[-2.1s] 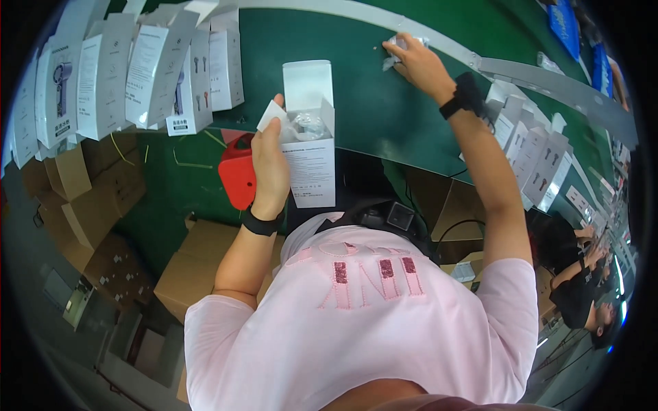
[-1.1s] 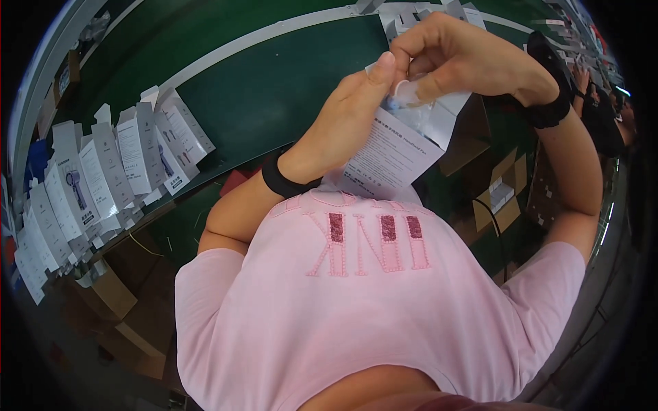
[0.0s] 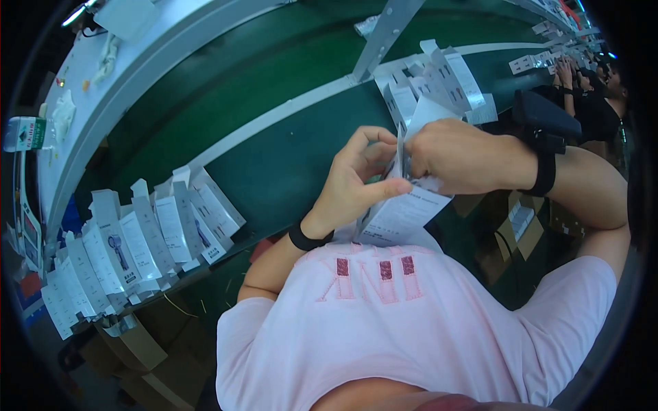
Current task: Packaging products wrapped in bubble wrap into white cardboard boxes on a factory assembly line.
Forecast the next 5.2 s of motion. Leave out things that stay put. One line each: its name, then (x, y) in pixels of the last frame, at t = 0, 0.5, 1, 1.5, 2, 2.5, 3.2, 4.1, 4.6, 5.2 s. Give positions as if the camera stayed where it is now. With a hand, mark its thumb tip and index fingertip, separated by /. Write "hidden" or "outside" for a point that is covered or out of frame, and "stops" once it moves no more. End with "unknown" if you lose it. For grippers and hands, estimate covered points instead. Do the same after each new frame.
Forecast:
white cardboard product box: (406, 206) (411, 203) (406, 185) (407, 171) (407, 172) (524, 89) (485, 67) stops
bubble-wrapped handheld fan: (368, 28) hidden hidden hidden hidden (315, 37) (284, 74) (333, 125) (343, 138) (496, 113)
left hand: (408, 190)/(394, 143) (409, 187)/(395, 136) (398, 181)/(401, 144) (397, 152)/(391, 121) (397, 146)/(397, 121) (306, 38)/(282, 22) (266, 61)/(263, 63) (315, 145)/(352, 128) (280, 157)/(285, 128) (385, 85)/(373, 102)
right hand: (425, 179)/(431, 174) (433, 187)/(445, 188) (449, 122)/(439, 108) (446, 138)/(419, 115) (426, 162)/(411, 134) (535, 103)/(546, 80) (507, 68)/(513, 58) (360, 138)/(356, 121) (387, 141)/(388, 117) (503, 120)/(486, 105)

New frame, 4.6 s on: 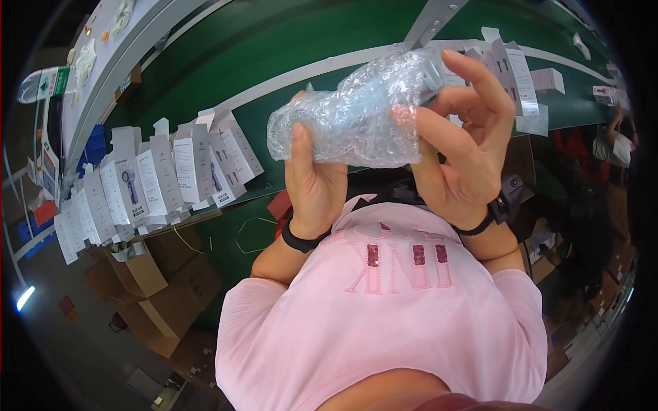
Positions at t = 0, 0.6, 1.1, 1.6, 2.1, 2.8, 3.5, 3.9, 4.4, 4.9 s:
bubble-wrapped handheld fan: (355, 118) (530, 148) (525, 155) (508, 162) (526, 80) (410, 132) (358, 146) (388, 145) (439, 145) hidden
white cardboard product box: (456, 87) (456, 87) (442, 118) (420, 125) (451, 157) (391, 180) (357, 169) (328, 158) (417, 184) (406, 196)
small bagged accessory: hidden hidden hidden hidden (448, 83) hidden hidden (420, 91) (478, 104) (435, 143)
left hand: (289, 125)/(306, 92) (436, 66)/(420, 81) (399, 83)/(409, 91) (416, 96)/(436, 110) (441, 99)/(447, 104) (367, 114)/(378, 109) (338, 148)/(356, 134) (279, 136)/(302, 121) (411, 113)/(445, 118) (394, 134)/(429, 137)
right hand: (406, 133)/(407, 107) (551, 146)/(538, 121) (523, 145)/(514, 125) (514, 137)/(515, 134) (598, 87)/(597, 77) (430, 134)/(415, 92) (377, 100)/(378, 93) (426, 93)/(428, 90) (477, 117)/(463, 98) (437, 156)/(438, 145)

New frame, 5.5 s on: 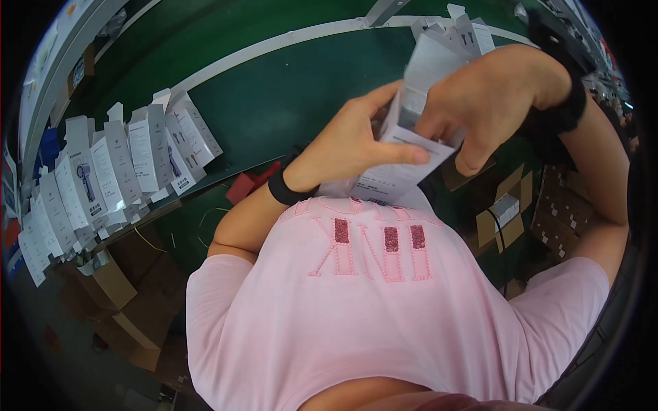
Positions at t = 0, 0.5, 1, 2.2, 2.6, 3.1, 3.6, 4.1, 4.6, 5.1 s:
white cardboard product box: (403, 156) (395, 140) (397, 137) (507, 82) stops
white cardboard product box: (481, 37) (481, 37) (481, 37) (481, 37) (481, 37) (482, 46) (414, 54) (394, 65) (322, 93) (278, 109)
left hand: (426, 164)/(418, 94) (399, 150)/(395, 98) (406, 137)/(382, 70) (459, 78)/(441, 64) (436, 54)/(406, 54) (490, 67)/(472, 57) (415, 73)/(410, 70) (389, 106)/(360, 70) (313, 89)/(315, 98) (256, 98)/(279, 103)
right hand: (463, 158)/(432, 147) (413, 107)/(400, 68) (426, 104)/(411, 83) (509, 83)/(526, 84) (505, 68)/(498, 61) (486, 74)/(479, 66) (419, 84)/(423, 69) (439, 93)/(449, 63) (422, 72)/(426, 31) (394, 86)/(394, 57)

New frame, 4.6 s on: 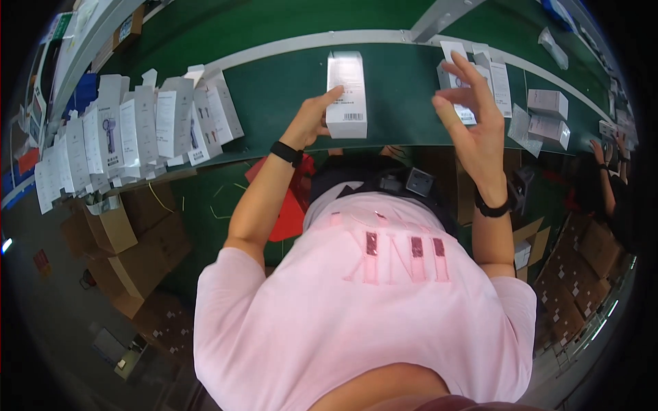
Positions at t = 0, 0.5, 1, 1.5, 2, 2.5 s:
white cardboard product box: (347, 96) (302, 102) (281, 115) (266, 106) (258, 97) (258, 97)
left hand: (340, 89)/(343, 99) (284, 86)/(307, 95) (271, 121)/(286, 119) (267, 124)/(265, 120) (261, 115)/(246, 105) (366, 67)/(341, 32)
right hand: (444, 98)/(456, 55) (416, 106)/(423, 75) (491, 1)/outside (322, 61)/(327, 55) (341, 58)/(333, 65) (413, 95)/(399, 96)

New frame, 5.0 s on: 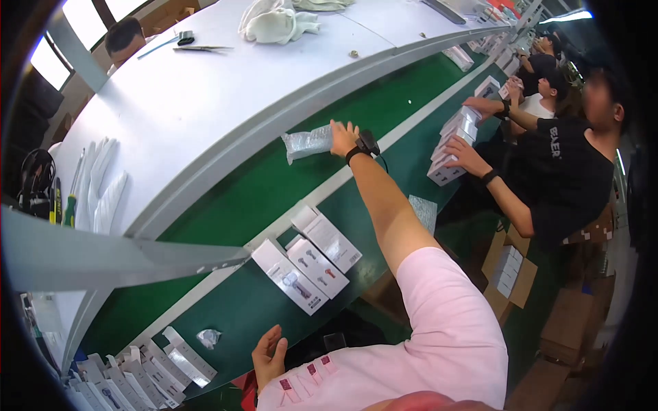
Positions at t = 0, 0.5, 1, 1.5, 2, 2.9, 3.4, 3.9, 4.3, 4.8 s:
white cardboard product box: (189, 360) (189, 360) (189, 360) (189, 360) (189, 360) (209, 349) (233, 389) (230, 392) (233, 396) (204, 390)
small bagged accessory: (209, 338) (209, 338) (209, 338) (209, 338) (209, 338) (209, 338) (209, 338) (209, 338) (209, 338) (186, 325)
bubble-wrapped handheld fan: (311, 143) (302, 152) (296, 304) (185, 377) (185, 378) (187, 317) (173, 364) (205, 399) (224, 394) (188, 373)
left hand: (282, 339)/(275, 327) (293, 316)/(284, 300) (303, 327)/(252, 276) (220, 387)/(190, 364) (219, 400)/(205, 377) (178, 343)/(186, 344) (200, 376)/(213, 370) (204, 392)/(203, 375) (209, 401)/(207, 389) (172, 388)/(177, 374)
right hand: (334, 152)/(336, 124) (316, 167)/(322, 154) (325, 317)/(331, 277) outside (191, 405)/(169, 407) (160, 282)/(162, 270) (136, 349)/(136, 344) (210, 395)/(208, 388) (215, 385)/(213, 379) (178, 326)/(172, 318)

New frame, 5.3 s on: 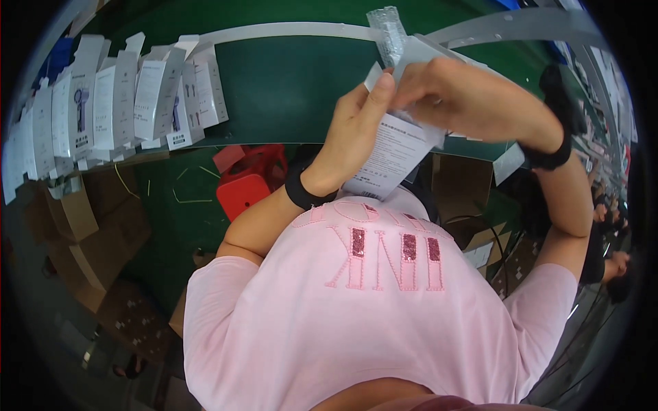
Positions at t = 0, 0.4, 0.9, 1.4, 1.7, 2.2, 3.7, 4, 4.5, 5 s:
white cardboard product box: (393, 152) (409, 148) (432, 147) (457, 153) (530, 151) (538, 139) hidden hidden hidden hidden
white cardboard product box: (463, 97) (463, 97) (463, 97) (463, 97) (463, 97) (438, 94) (305, 111) (294, 99) stops
bubble-wrapped handheld fan: (389, 35) (389, 35) (389, 35) (389, 35) (389, 35) (389, 35) (394, 48) (422, 51) (409, 87) (419, 96)
left hand: (382, 76)/(401, 88) (412, 129)/(395, 77) (413, 139)/(413, 100) (434, 142)/(441, 115) (454, 105)/(422, 76) (449, 101)/(424, 75) (316, 93)/(299, 79) (405, 118)/(361, 50) (368, 133)/(430, 119) (397, 142)/(399, 101)
right hand: (420, 111)/(403, 106) (470, 104)/(447, 70) (445, 132)/(439, 100) (443, 160)/(454, 119) (532, 150)/(539, 142) (533, 134)/(551, 145) (384, 36)/(404, 25) (416, 46)/(442, 9) (466, 126)/(468, 100) (444, 73)/(444, 25)

